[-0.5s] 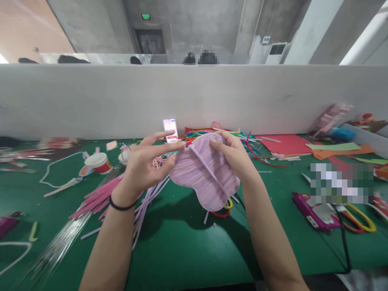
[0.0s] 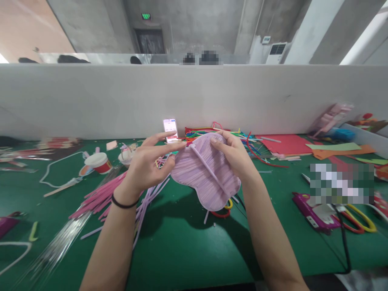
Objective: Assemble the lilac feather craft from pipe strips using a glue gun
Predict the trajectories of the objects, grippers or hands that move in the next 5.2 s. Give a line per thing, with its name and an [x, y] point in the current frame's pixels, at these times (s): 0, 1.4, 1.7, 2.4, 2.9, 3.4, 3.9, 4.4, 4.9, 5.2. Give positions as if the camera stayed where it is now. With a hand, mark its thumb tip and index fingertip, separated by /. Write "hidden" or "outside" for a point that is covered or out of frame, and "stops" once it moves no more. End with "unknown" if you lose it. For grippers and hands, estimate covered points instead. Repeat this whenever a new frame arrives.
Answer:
lilac pipe-cleaner wing craft: [206, 172] [202, 159] [191, 142] [194, 164] [191, 174] [187, 170] [187, 171] [181, 174] stops
left hand: [172, 156]/[187, 146] [158, 139]/[170, 122] [175, 153]/[171, 137] [184, 186]/[196, 175] [184, 156]/[174, 133] [185, 149]/[179, 149] [185, 150]/[180, 142] [175, 157]/[182, 141] [172, 156]/[176, 141] [172, 157]/[176, 141]
right hand: [210, 139]/[210, 140] [222, 129]/[222, 130] [221, 132]/[222, 131] [183, 194]/[198, 175] [212, 163]/[222, 151] [214, 146]/[227, 112] [205, 151]/[212, 117] [202, 153]/[207, 113] [210, 150]/[218, 120] [209, 149]/[217, 121]

